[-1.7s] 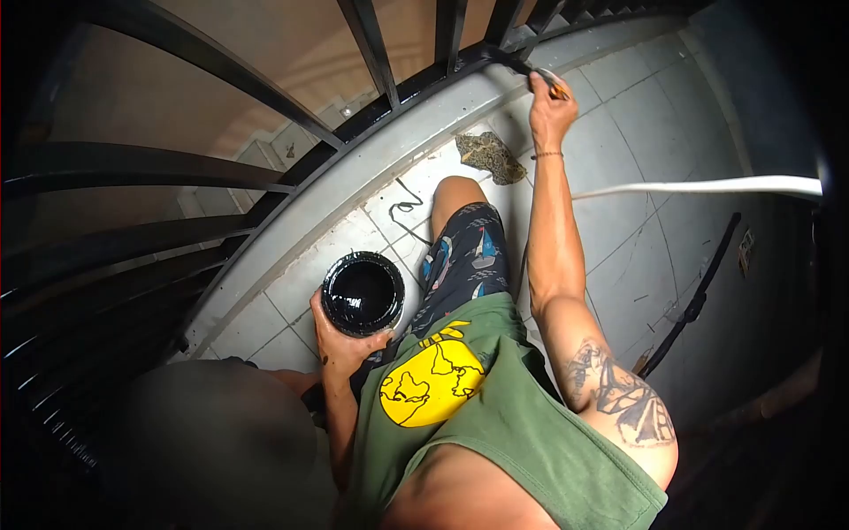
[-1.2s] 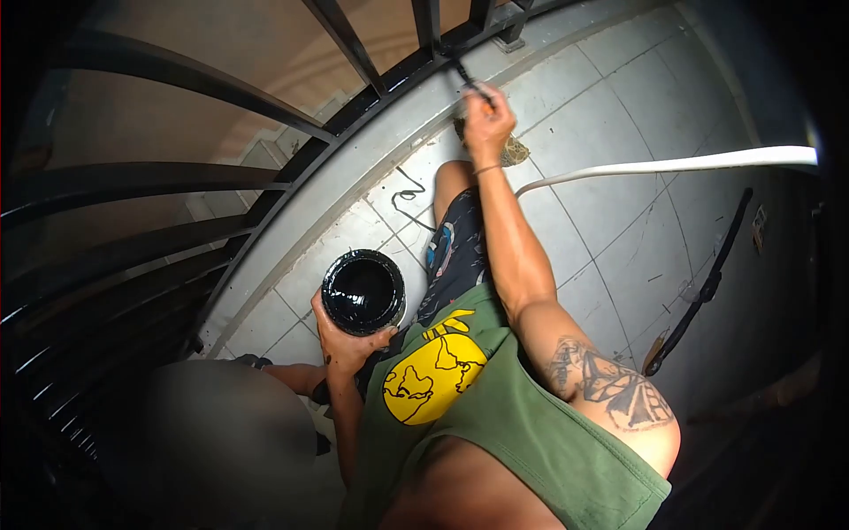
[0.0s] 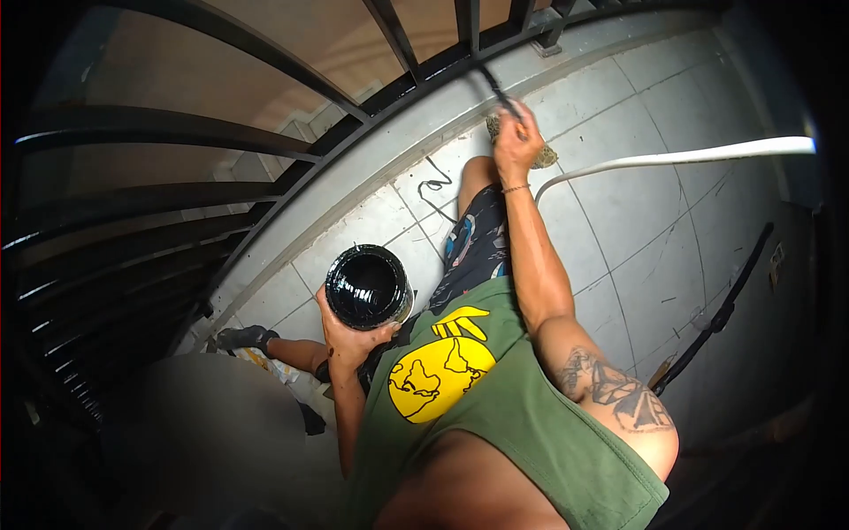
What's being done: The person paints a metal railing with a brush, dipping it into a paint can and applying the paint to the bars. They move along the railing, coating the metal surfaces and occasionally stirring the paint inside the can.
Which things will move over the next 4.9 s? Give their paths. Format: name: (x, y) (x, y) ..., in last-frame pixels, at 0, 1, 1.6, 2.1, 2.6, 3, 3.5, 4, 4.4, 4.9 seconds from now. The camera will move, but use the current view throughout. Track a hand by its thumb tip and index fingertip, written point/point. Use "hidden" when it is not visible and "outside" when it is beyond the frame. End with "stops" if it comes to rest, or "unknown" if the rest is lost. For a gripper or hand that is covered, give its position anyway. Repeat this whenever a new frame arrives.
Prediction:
open can of black paint: (369, 289) (346, 300) (329, 273) (381, 295) stops
paintbrush with black and orange handle: (503, 98) (413, 169) (367, 187) (391, 171) (356, 207) (488, 123) (438, 172) (429, 162) (424, 168) (444, 146)
left hand: (397, 324)/(340, 277) (376, 330)/(324, 295) (352, 297)/(305, 261) (405, 315)/(360, 284) (404, 311)/(363, 283) (405, 310)/(366, 281) (408, 307)/(372, 277) (408, 309)/(369, 280) stops
right hand: (502, 111)/(507, 101) (426, 175)/(424, 166) (379, 189)/(371, 181) (397, 175)/(395, 167) (375, 223)/(368, 219) (482, 134)/(491, 126) (436, 184)/(443, 176) (436, 156)/(439, 152) (419, 175)/(424, 169) (453, 143)/(452, 142)

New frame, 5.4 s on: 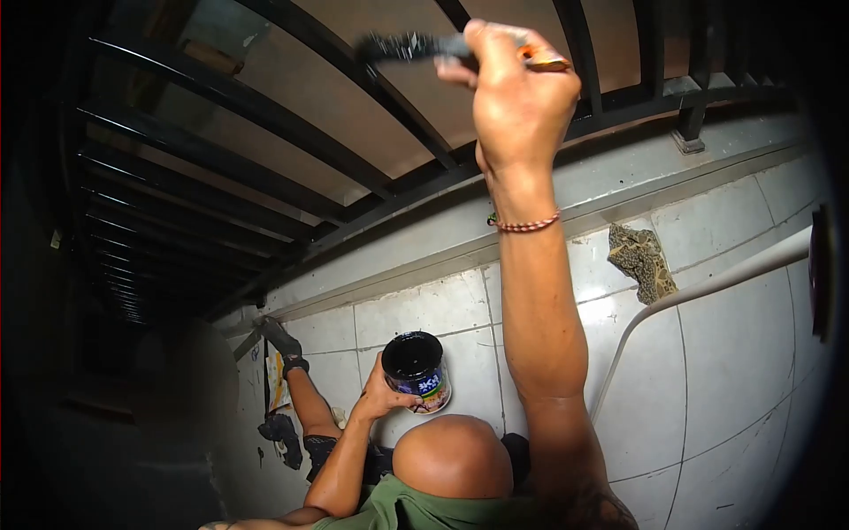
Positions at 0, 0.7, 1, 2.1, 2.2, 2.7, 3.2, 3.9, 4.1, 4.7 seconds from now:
open can of black paint: (417, 371) (412, 372) (407, 364) (412, 361) (409, 363) (401, 365) (401, 364) (404, 363) (407, 362) (412, 357)
paintbrush with black and orange handle: (458, 48) (404, 45) hidden hidden hidden hidden hidden hidden hidden hidden
left hand: (422, 402)/(406, 348) (420, 401)/(400, 345) (415, 394)/(393, 340) (419, 392)/(398, 337) (417, 395)/(395, 338) (412, 399)/(387, 340) (411, 398)/(388, 341) (414, 399)/(390, 338) (417, 398)/(394, 337) (419, 394)/(397, 334)
right hand: (481, 22)/(467, 45) (418, 16)/(426, 33) unknown

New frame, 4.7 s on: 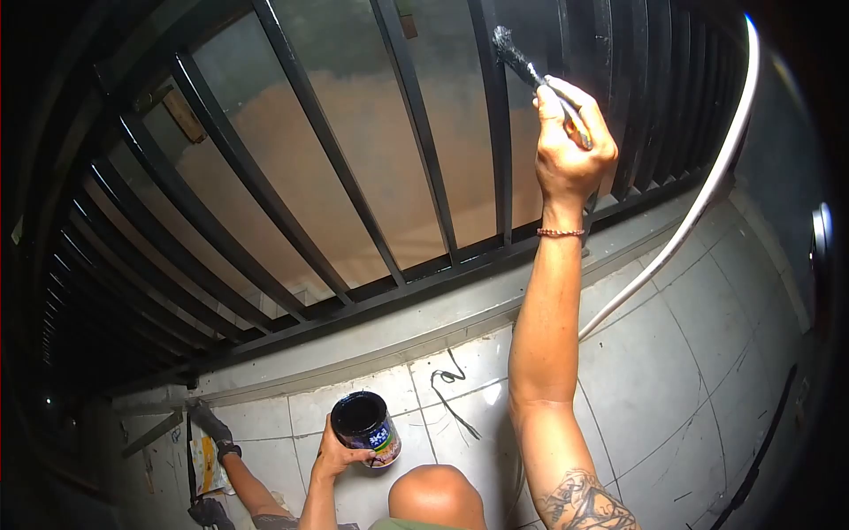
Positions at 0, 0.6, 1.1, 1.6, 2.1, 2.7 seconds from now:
open can of black paint: (366, 428) (370, 427) (372, 427) (391, 415) (396, 412) (407, 404)
paintbrush with black and orange handle: (541, 85) (553, 102) (527, 127) (428, 390) (426, 397) (412, 389)
left hand: (377, 456)/(351, 411) (381, 455)/(355, 410) (385, 456)/(357, 409) (406, 445)/(375, 399) (410, 443)/(377, 397) (421, 435)/(392, 386)
right hand: (543, 91)/(552, 84) (551, 110)/(566, 97) (526, 145)/(540, 130) (426, 392)/(429, 384) (432, 398)/(425, 392) (425, 396)/(416, 394)

